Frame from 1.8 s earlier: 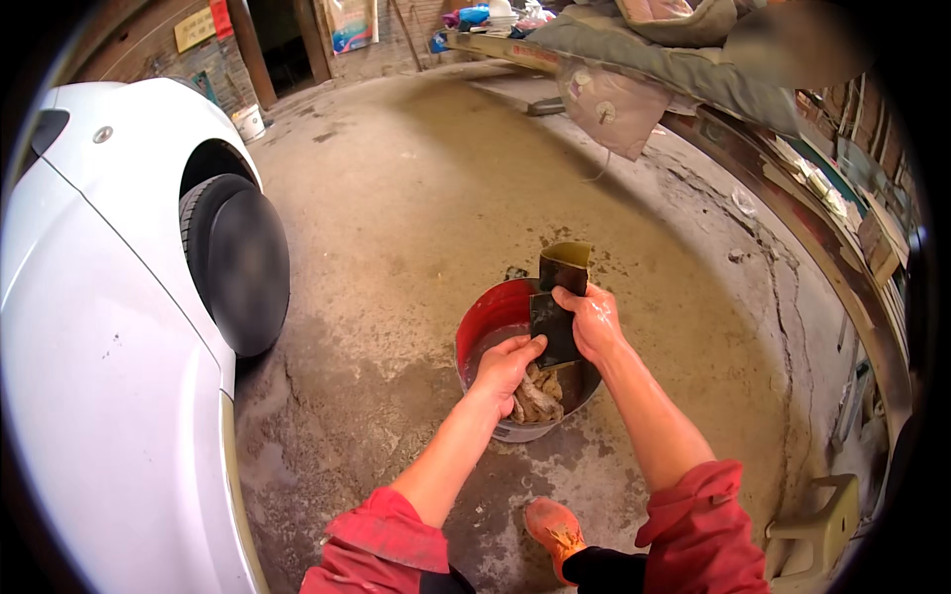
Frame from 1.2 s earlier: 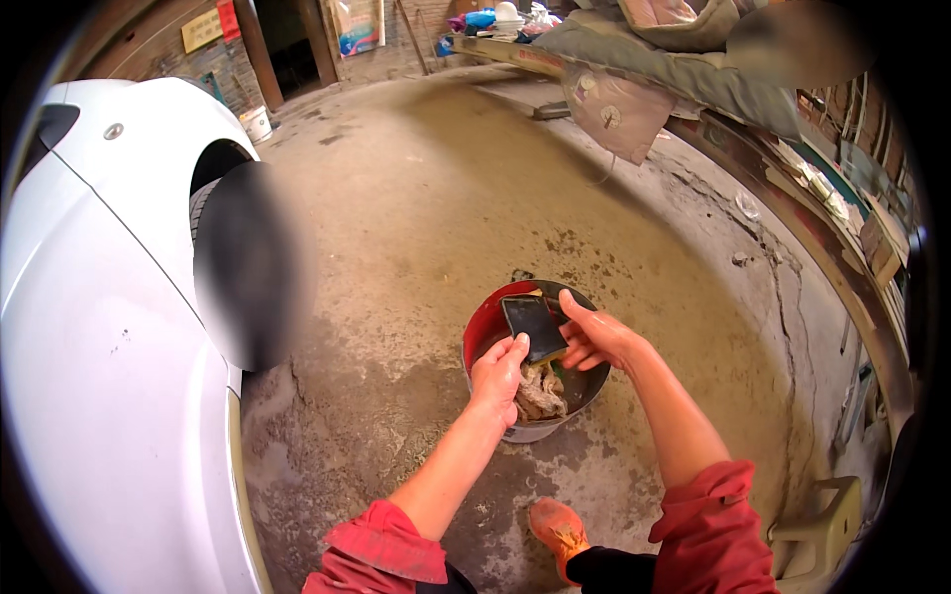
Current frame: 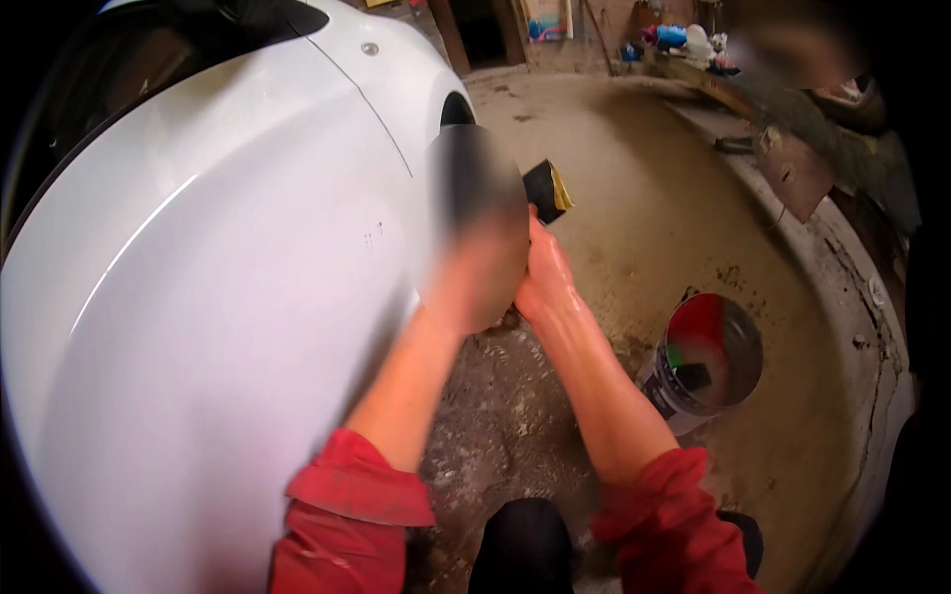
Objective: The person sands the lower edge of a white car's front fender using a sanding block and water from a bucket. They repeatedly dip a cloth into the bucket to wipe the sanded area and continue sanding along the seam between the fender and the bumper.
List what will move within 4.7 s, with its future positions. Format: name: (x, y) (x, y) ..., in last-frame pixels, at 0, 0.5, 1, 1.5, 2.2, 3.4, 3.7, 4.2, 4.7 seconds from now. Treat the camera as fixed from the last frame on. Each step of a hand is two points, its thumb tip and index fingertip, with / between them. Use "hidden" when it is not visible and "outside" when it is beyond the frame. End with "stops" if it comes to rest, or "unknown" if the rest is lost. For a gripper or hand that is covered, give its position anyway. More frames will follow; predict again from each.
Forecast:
black folded sandpaper: (545, 192) (420, 384) (393, 398) (403, 386) (409, 346) (411, 327) stops
gray-brown wet cloth: (559, 291) (337, 245) (313, 276) (313, 288) (315, 285) (311, 280) stops
left hand: (513, 240)/(517, 233) (357, 234)/(396, 204) (365, 270)/(384, 263) (359, 289)/(382, 269) (354, 284)/(385, 267) (354, 286)/(371, 269) stops
right hand: (504, 216)/(495, 224) (418, 395)/(425, 387) (389, 415)/(394, 394) (398, 391)/(404, 382) (405, 356)/(409, 348) (410, 341)/(409, 334) (408, 334)/(409, 335) (398, 327)/(406, 330) (403, 323)/(407, 330)

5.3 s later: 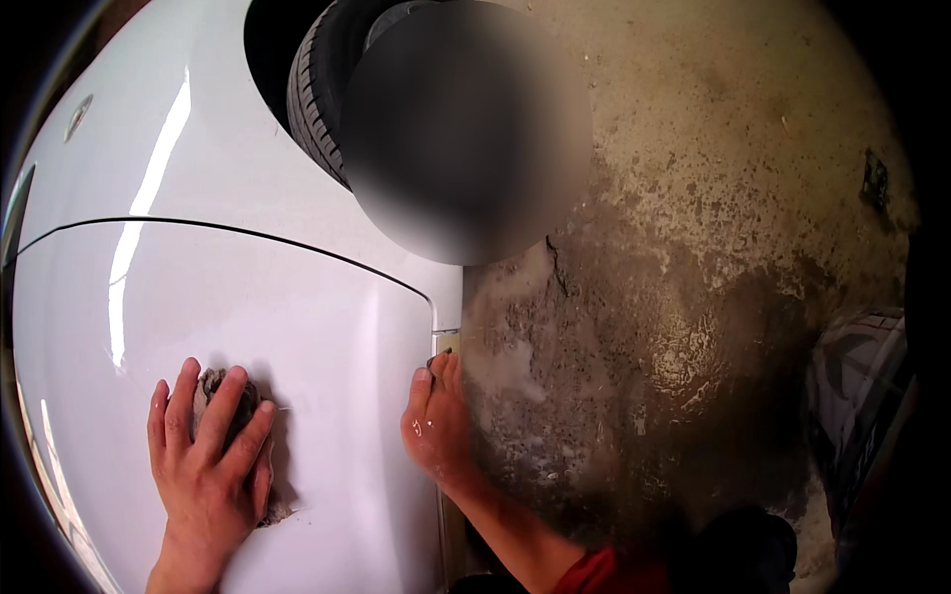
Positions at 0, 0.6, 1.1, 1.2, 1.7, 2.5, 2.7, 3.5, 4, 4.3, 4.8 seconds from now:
black folded sandpaper: (435, 364) (433, 368) (435, 386) (434, 407) (428, 372) (436, 344) (459, 333) (464, 334) (466, 338) (468, 340) (466, 331)
gray-brown wet cloth: (226, 431) (225, 431) (231, 435) (232, 434) (230, 437) (227, 433) (227, 430) (206, 427) (205, 418) stops
left hand: (247, 452)/(256, 414) (242, 454)/(256, 413) (245, 466)/(258, 433) (247, 466)/(259, 431) (247, 470)/(255, 433) (251, 463)/(255, 423) (252, 461)/(255, 423) (204, 432)/(217, 397) (234, 425)/(219, 386) stops
right hand: (417, 366)/(435, 355) (414, 371)/(435, 355) (418, 400)/(445, 370) (420, 413)/(447, 385) (409, 376)/(433, 358) (435, 340)/(447, 338) (451, 327)/(443, 339) (456, 322)/(440, 353) (458, 326)/(443, 361) (455, 334)/(449, 370) (456, 319)/(446, 343)

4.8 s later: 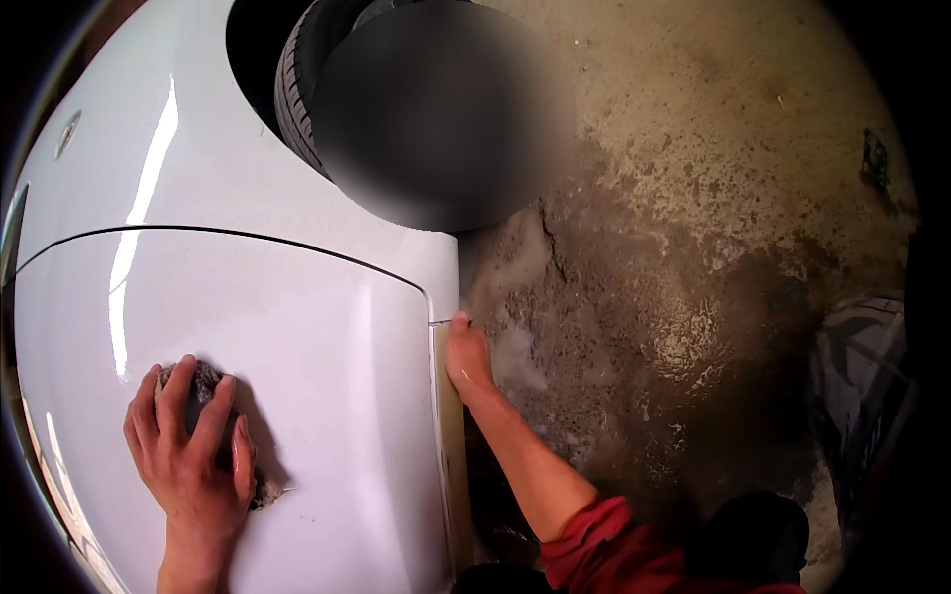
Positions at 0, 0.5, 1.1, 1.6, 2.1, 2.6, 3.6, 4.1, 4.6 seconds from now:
black folded sandpaper: (467, 322) (463, 359) (471, 339) (471, 407) (473, 331) (468, 423) (447, 461) (456, 365) (463, 409)
gray-brown wet cloth: (204, 423) (226, 442) (230, 439) (229, 446) (232, 445) (226, 444) (254, 464) stops
left hand: (230, 430)/(216, 389) (241, 454)/(249, 428) (249, 466)/(256, 434) (242, 463)/(251, 433) (250, 460)/(260, 433) (243, 459)/(252, 433) (277, 480)/(280, 474) (283, 480)/(291, 467) (273, 484)/(287, 469)
right hand: (456, 311)/(447, 335) (451, 357)/(459, 343) (456, 341)/(452, 338) (466, 390)/(465, 372) (463, 331)/(455, 332) (466, 395)/(454, 389) (438, 437)/(458, 404) (446, 361)/(460, 339) (457, 399)/(461, 375)

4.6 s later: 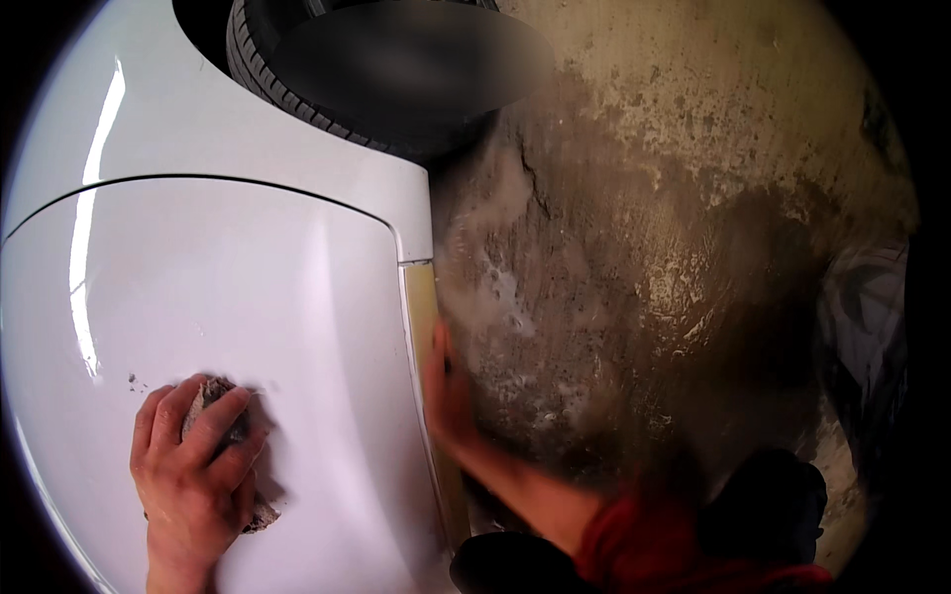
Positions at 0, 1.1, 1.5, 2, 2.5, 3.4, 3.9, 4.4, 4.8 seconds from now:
black folded sandpaper: (444, 358) (453, 405) (431, 412) (423, 341) (427, 458) (419, 322) (450, 439) (446, 342) (442, 312)
gray-brown wet cloth: (212, 441) (217, 453) (228, 477) (234, 478) (231, 482) (232, 485) (235, 484) (240, 477) (253, 483)
left hand: (233, 461)/(244, 443) (246, 465)/(252, 444) (273, 496)/(277, 480) (282, 508)/(282, 493) (278, 508)/(279, 496) (283, 525)/(283, 511) (279, 528)/(281, 511) (282, 508)/(286, 491) (277, 492)/(290, 472)
right hand: (436, 347)/(440, 321) (441, 385)/(449, 349) (416, 394)/(441, 354) (408, 371)/(428, 330) (414, 438)/(431, 392) (409, 359)/(429, 320) (432, 402)/(444, 372) (441, 349)/(432, 344) (429, 334)/(426, 333)

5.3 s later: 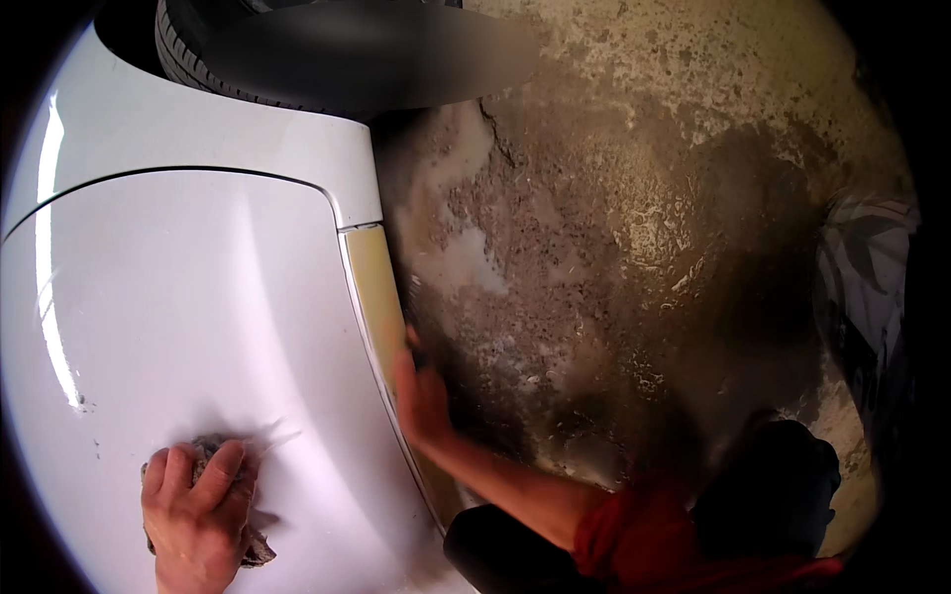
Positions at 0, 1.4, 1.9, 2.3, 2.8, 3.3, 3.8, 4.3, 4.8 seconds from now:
black folded sandpaper: (415, 353) (410, 293) (416, 338) (390, 245) (417, 360) (428, 363) (429, 345) (444, 441) (439, 295)
gray-brown wet cloth: (210, 493) (215, 493) (216, 494) (219, 494) (216, 508) (235, 506) (249, 534) (245, 537) (258, 522)
left hand: (233, 486)/(236, 463) (244, 499)/(247, 478) (243, 493)/(248, 482) (247, 493)/(253, 482) (258, 514)/(255, 503) (283, 549)/(259, 508) (282, 545)/(281, 538) stops
right hand: (394, 337)/(389, 328) (399, 278)/(391, 276) (400, 313)/(398, 311) (374, 250)/(382, 243) (400, 344)/(413, 314) (413, 369)/(422, 345) (415, 379)/(425, 346) (425, 431)/(433, 387) (428, 319)/(415, 315)

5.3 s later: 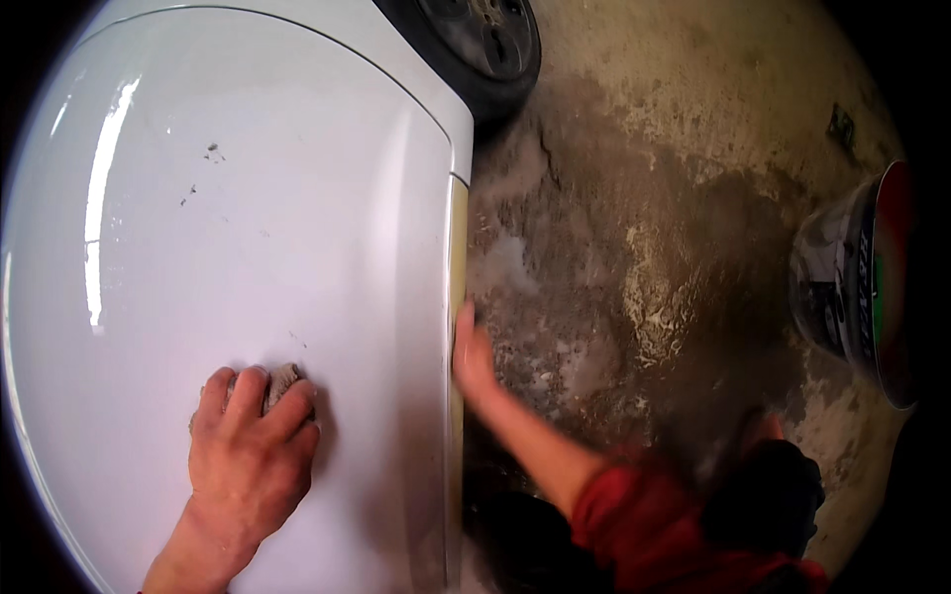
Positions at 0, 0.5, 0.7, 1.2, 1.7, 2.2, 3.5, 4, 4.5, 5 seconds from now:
black folded sandpaper: (475, 315) (460, 404) (463, 316) (456, 400) (454, 287) (459, 312) (452, 333) (467, 259) (473, 374) (469, 339)
gray-brown wet cloth: (272, 402) (276, 401) (276, 399) (278, 401) (279, 397) (278, 398) (265, 388) (264, 385) (269, 390) (270, 401)
left hand: (293, 431)/(292, 437) (293, 429)/(295, 440) (291, 427)/(294, 437) (297, 427)/(295, 441) (297, 427)/(297, 439) (299, 429)/(296, 440) (280, 410)/(285, 425) (283, 409)/(288, 425) (285, 409)/(285, 427) (274, 414)/(298, 392)
right hand: (459, 315)/(463, 311) (448, 383)/(465, 353) (445, 358)/(461, 324) (444, 378)/(459, 341) (444, 309)/(460, 276) (456, 318)/(459, 286) (444, 333)/(456, 302) (454, 280)/(464, 269) (463, 327)/(462, 335) (463, 307)/(450, 313)

